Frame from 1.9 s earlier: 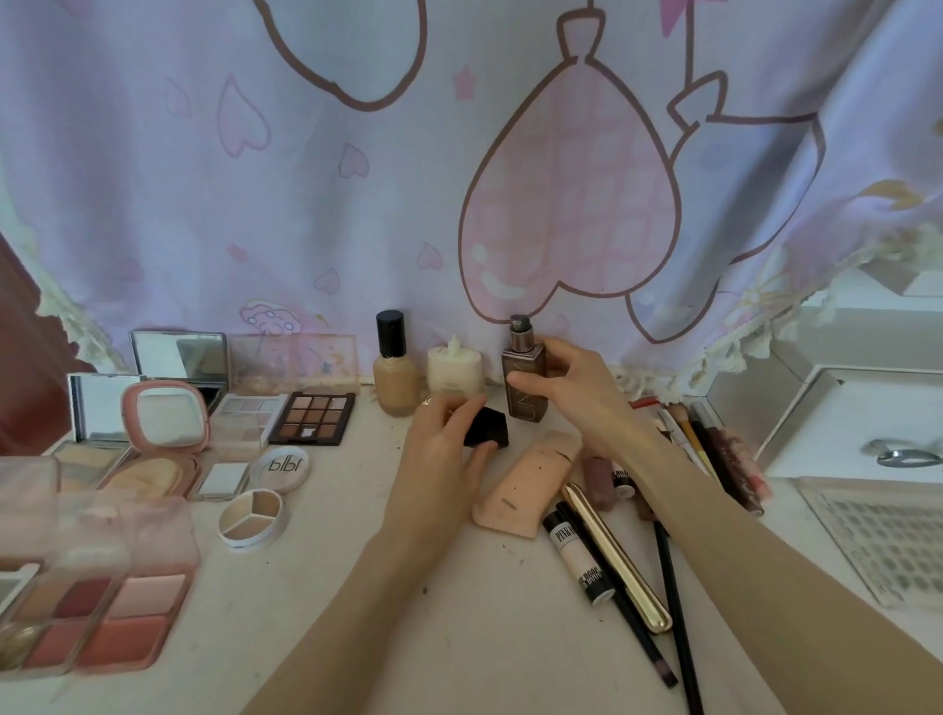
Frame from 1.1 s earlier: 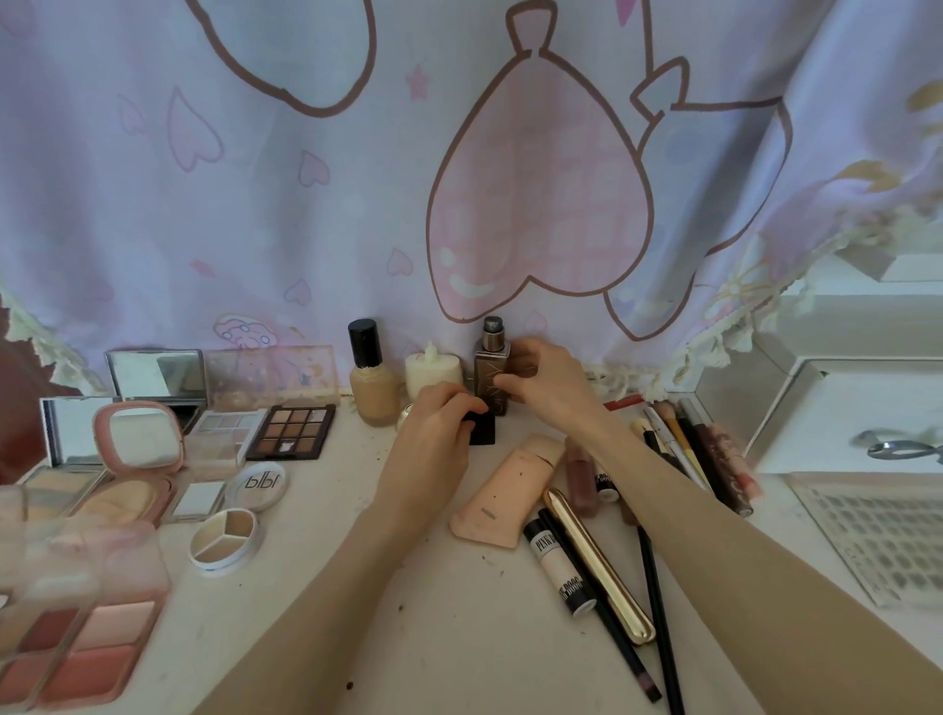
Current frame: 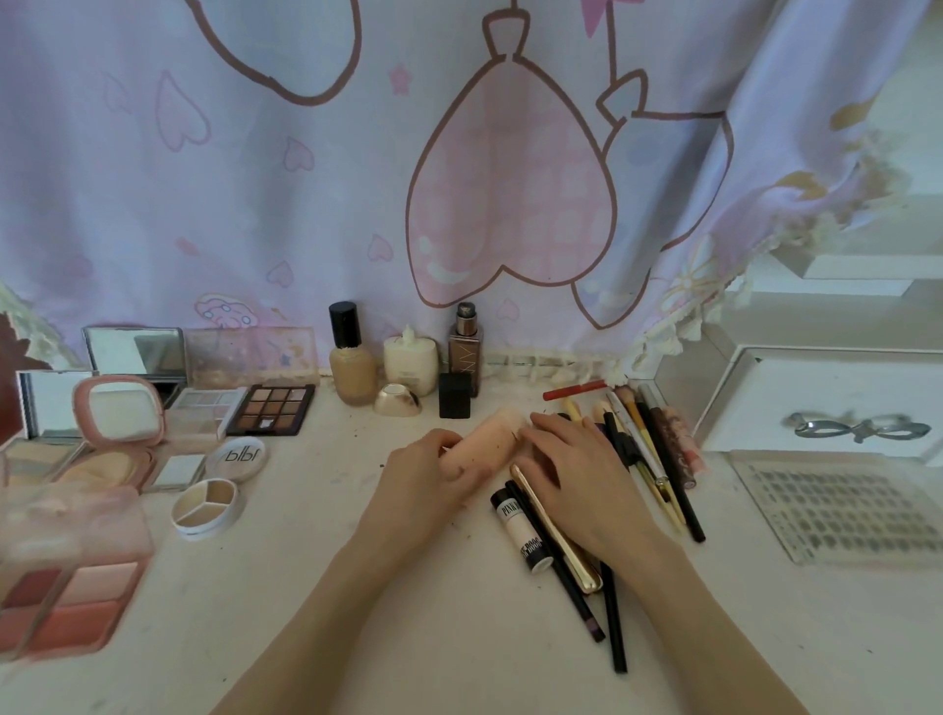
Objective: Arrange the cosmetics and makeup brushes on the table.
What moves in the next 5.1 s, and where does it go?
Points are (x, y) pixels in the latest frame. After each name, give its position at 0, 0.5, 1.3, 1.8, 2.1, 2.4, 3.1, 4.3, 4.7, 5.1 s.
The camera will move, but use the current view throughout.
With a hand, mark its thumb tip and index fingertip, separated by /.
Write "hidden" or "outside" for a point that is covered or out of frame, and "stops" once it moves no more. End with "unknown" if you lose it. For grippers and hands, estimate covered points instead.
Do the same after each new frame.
peach cosmetic tube: (480, 448) (466, 402) (571, 422) (563, 434) (567, 431) (571, 430) (565, 422) (503, 406) stops
peach tube cap: (511, 422) (536, 420) (505, 429) (488, 436) (497, 433) (503, 430) (476, 427) (447, 440) (455, 439) (466, 435)
left hand: (486, 454)/(466, 427) (457, 408)/(437, 380) (518, 458)/(501, 399) (488, 425)/(488, 405) (497, 454)/(500, 420) (506, 465)/(507, 407) (498, 440)/(477, 415) (442, 421)/(436, 415) (441, 417)/(438, 406) (452, 418)/(458, 415)
right hand: (516, 443)/(512, 406) (506, 437)/(521, 365) (560, 399)/(540, 407) (550, 404)/(521, 415) (565, 396)/(537, 416) (564, 400)/(536, 408) (554, 405)/(537, 408) (516, 382)/(525, 386) (529, 394)/(516, 382) (540, 437)/(527, 420)

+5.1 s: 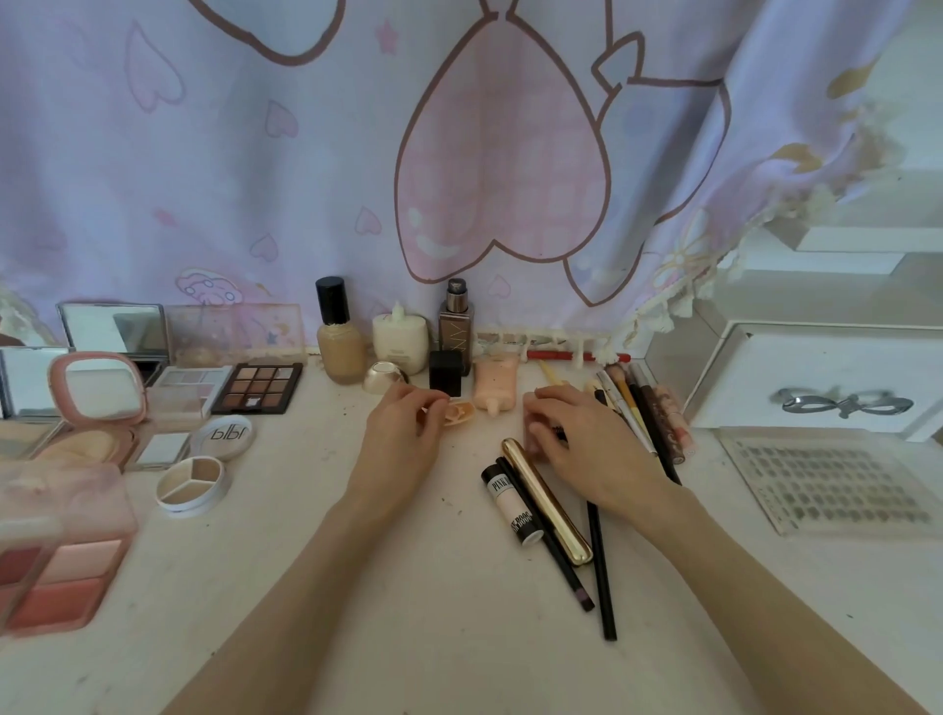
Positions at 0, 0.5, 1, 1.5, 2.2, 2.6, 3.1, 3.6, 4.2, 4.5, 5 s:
cream lip tint with black ends: (513, 504) (513, 504) (506, 495) (493, 462) (458, 461) (479, 449) (467, 459) (461, 462) (441, 465) (423, 458) (313, 415)
left hand: (442, 395)/(449, 393) (458, 429)/(450, 383) (448, 475)/(485, 429) (469, 470)/(482, 449) (430, 420)/(409, 484) (459, 452)/(465, 432) (457, 451)/(454, 453) (433, 438)/(446, 437) (421, 428)/(437, 409) (406, 418)/(419, 391) (306, 392)/(312, 361)
right hand: (532, 413)/(518, 397) (540, 445)/(528, 418) (499, 504)/(526, 488) (505, 463)/(518, 462) (465, 433)/(468, 481) (493, 421)/(487, 487) (480, 442)/(471, 481) (473, 456)/(462, 471) (441, 482)/(442, 459) (421, 476)/(422, 456) (313, 422)/(325, 431)

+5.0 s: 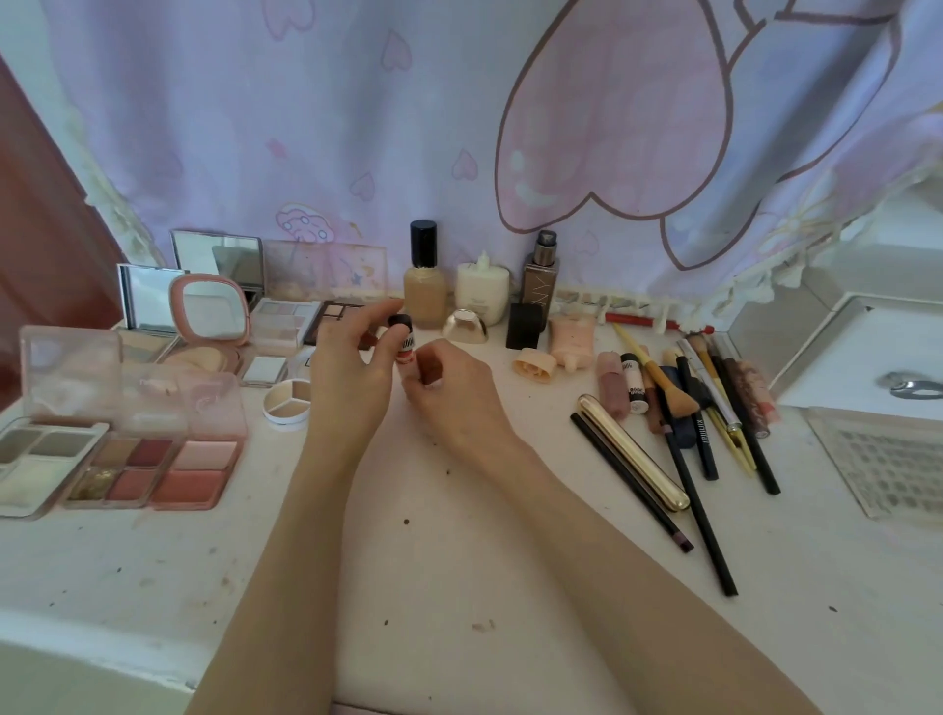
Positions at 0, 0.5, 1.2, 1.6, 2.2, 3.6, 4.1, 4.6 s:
cream lip tint with black ends: (405, 351) (377, 351) stops
pink lip gloss: (613, 385) (613, 385) (613, 385) (613, 385) hidden (540, 410) (516, 399) (502, 400)
left hand: (399, 328)/(405, 300) (365, 327)/(379, 297) (450, 337)/(448, 297) (567, 437)/(579, 382) (560, 431)/(569, 387) (529, 360)/(535, 380) (504, 348)/(507, 383) (502, 356)/(505, 364)
right hand: (403, 358)/(410, 368) (373, 357)/(384, 365) (517, 368)/(506, 351) (651, 368)/(663, 359) (603, 350)/(618, 368) (559, 379)/(549, 415) (535, 387)/(537, 383) (513, 418)/(496, 402)

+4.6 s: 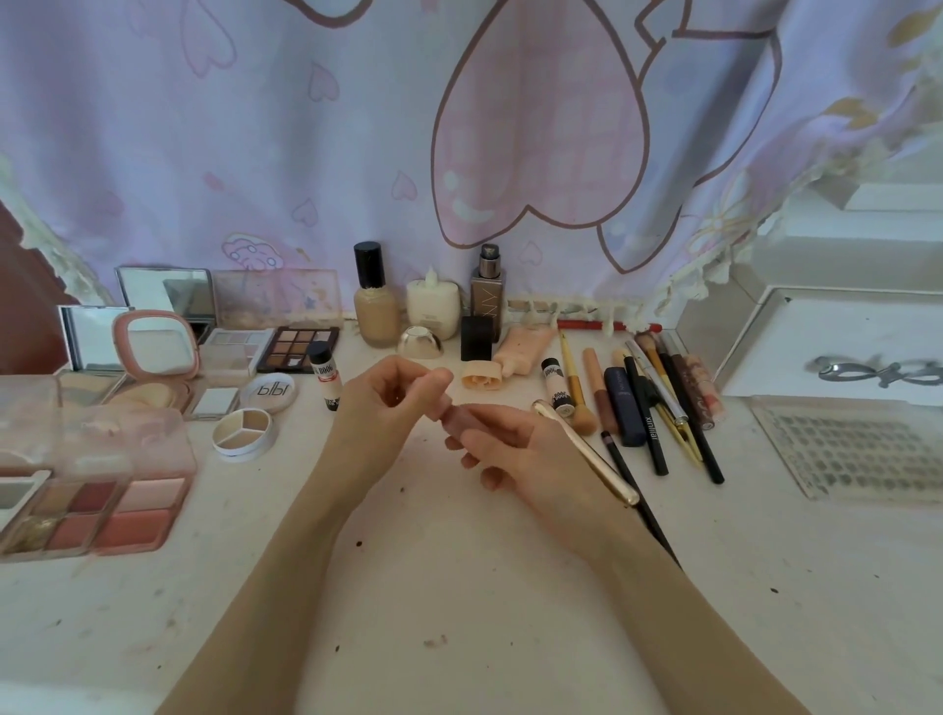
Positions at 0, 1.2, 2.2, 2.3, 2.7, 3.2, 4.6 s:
pink lip gloss: (449, 414) (450, 412) (449, 409) (451, 409) (455, 408) (452, 403) (426, 369)
left hand: (445, 370)/(449, 379) (443, 386)/(466, 357) (453, 394)/(454, 370) (443, 387)/(451, 369) (443, 378)/(460, 379) (445, 366)/(453, 366) (402, 467)/(407, 451)
right hand: (461, 431)/(445, 416) (453, 439)/(443, 412) (450, 434)/(444, 409) (448, 434)/(450, 412) (456, 425)/(444, 411) (456, 415)/(448, 409) (429, 391)/(432, 373)

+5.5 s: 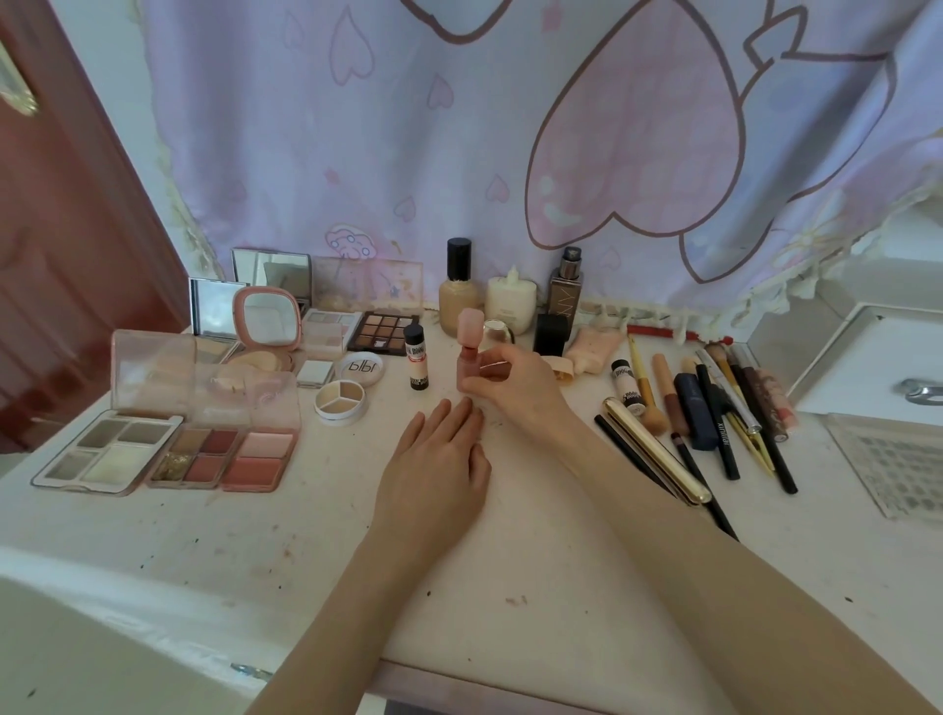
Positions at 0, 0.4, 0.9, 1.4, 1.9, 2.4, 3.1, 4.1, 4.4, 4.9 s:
cream lip tint with black ends: (628, 386) (626, 380) (624, 372) (580, 410) (568, 418) (578, 417) (578, 419) (545, 427) (541, 424) (538, 418)
left hand: (477, 443)/(482, 396) (512, 460)/(523, 449) (564, 446)/(585, 406) (556, 426)/(557, 387) (546, 394)/(538, 421) (544, 414)/(554, 422) (561, 439)/(560, 391) (514, 393)/(520, 363) (505, 390)/(516, 359) (480, 371)/(489, 349)
right hand: (460, 381)/(470, 360) (587, 367)/(581, 365) (630, 374)/(651, 384) (586, 395)/(575, 412) (572, 411)/(561, 416) (584, 400)/(574, 417) (580, 410)/(568, 421) (539, 453)/(538, 430) (545, 446)/(527, 429) (544, 445)/(532, 426)

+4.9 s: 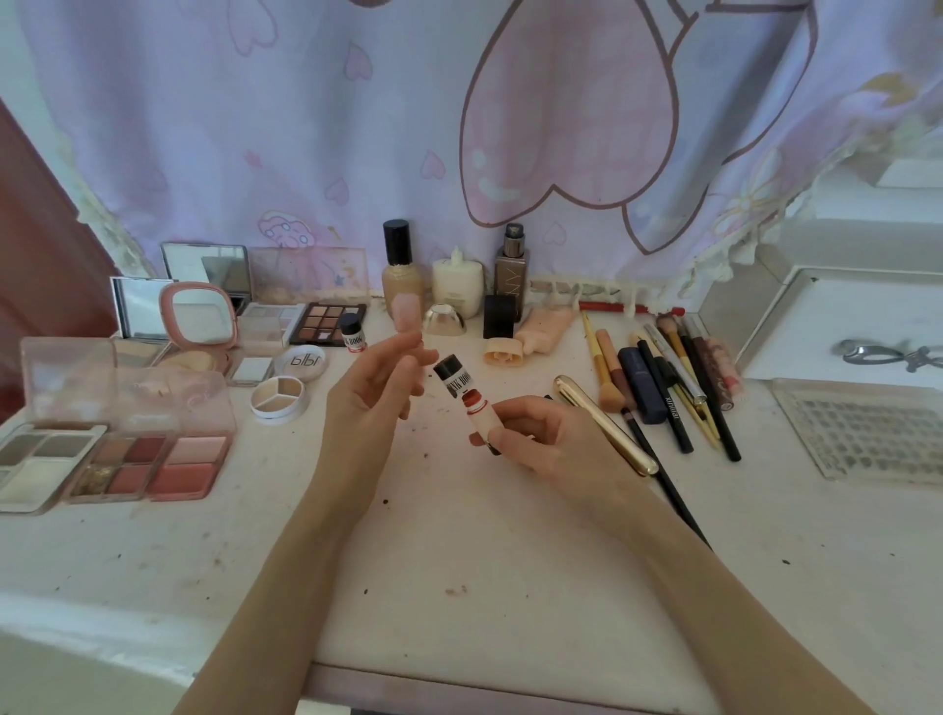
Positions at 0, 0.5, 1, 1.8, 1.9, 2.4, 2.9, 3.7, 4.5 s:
cream lip tint with black ends: (474, 402) (453, 350) (422, 340) (408, 342) stops
navy cosmetic stick: (642, 385) (642, 385) (642, 385) (642, 385) (642, 385) (636, 367) (640, 339) (544, 386) (578, 362)
navy stick cap: (632, 361) (632, 361) (632, 361) (632, 361) (632, 361) (630, 357) (625, 320) (495, 396) (458, 387)
left hand: (413, 357)/(424, 334) (391, 432)/(391, 408) (387, 432)/(392, 404) (410, 452)/(425, 429) (444, 464)/(464, 430) (518, 427)/(527, 374) (511, 414)/(524, 370) (514, 403)/(509, 371) (459, 392)/(453, 355)
right hand: (484, 429)/(471, 411) (448, 372)/(450, 365) (422, 362)/(416, 345) (465, 363)/(460, 343) (514, 358)/(506, 346) (627, 369)/(649, 379) (634, 344)/(648, 348) (529, 372)/(520, 377) (572, 357)/(561, 350)

